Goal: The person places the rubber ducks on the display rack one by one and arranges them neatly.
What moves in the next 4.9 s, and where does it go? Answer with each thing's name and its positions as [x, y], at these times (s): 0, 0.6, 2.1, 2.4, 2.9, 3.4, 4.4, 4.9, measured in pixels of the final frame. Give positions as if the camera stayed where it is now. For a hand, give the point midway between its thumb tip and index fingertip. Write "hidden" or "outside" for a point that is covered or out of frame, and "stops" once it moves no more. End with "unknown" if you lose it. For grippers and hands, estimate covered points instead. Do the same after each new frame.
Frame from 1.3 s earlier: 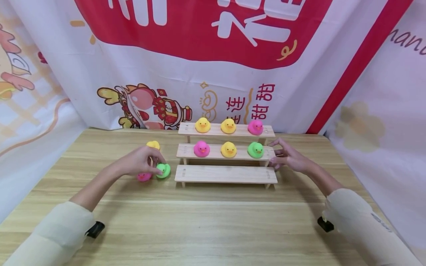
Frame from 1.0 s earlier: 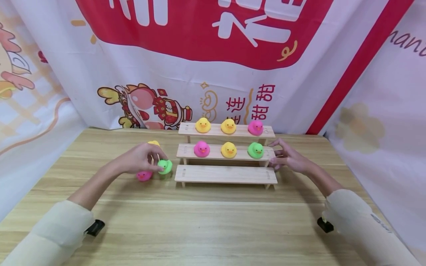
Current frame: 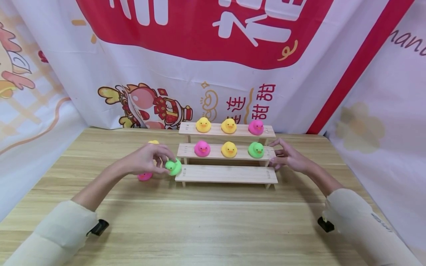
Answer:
green rubber duck: [174, 168] [179, 171] [202, 171] [209, 172] [213, 173] [222, 174] [238, 175] [248, 174]
left hand: [170, 169] [176, 171] [200, 170] [206, 171] [210, 174] [219, 175] [236, 176] [247, 175]

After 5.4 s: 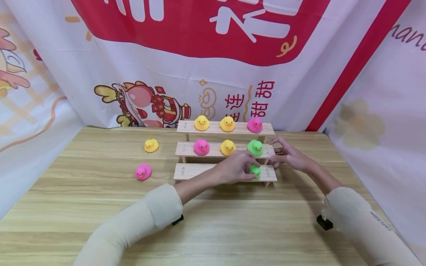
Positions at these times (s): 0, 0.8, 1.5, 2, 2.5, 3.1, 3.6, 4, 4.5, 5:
left hand: [255, 172] [260, 172] [261, 172] [254, 171] [230, 175] [196, 168] [166, 161] [150, 164] [141, 171] [141, 171]

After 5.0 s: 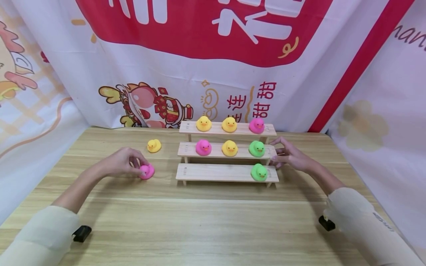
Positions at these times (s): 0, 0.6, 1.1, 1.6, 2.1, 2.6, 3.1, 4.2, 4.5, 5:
pink rubber duck: [146, 171] [151, 168] [157, 166] [162, 165] [166, 166] [171, 170] [177, 173] [198, 173] [204, 173] [214, 173]
left hand: [144, 171] [148, 168] [153, 166] [159, 164] [163, 167] [168, 170] [173, 173] [196, 173] [202, 172] [212, 173]

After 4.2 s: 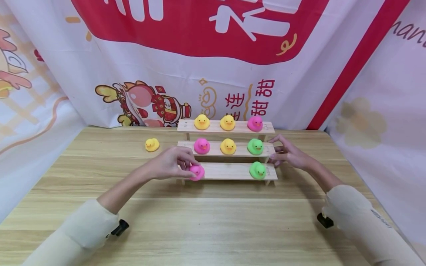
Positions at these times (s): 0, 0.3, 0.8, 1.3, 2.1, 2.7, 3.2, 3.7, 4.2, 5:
pink rubber duck: [196, 172] [202, 172] [212, 172] [225, 173] [230, 171] stops
left hand: [194, 172] [200, 171] [210, 172] [225, 173] [230, 172] [229, 171] [229, 172] [225, 170] [198, 165] [159, 144]

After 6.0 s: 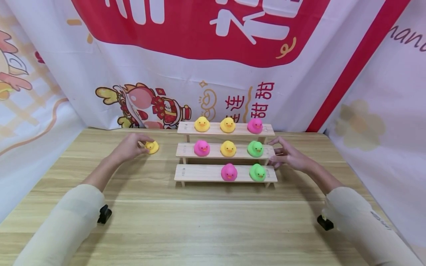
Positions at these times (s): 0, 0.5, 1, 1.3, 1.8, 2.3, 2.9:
yellow rubber duck: [152, 147] [151, 146] [150, 146] [151, 147] [159, 155] [176, 167] [198, 173]
left hand: [149, 146] [149, 145] [148, 144] [149, 144] [157, 152] [173, 165] [197, 172]

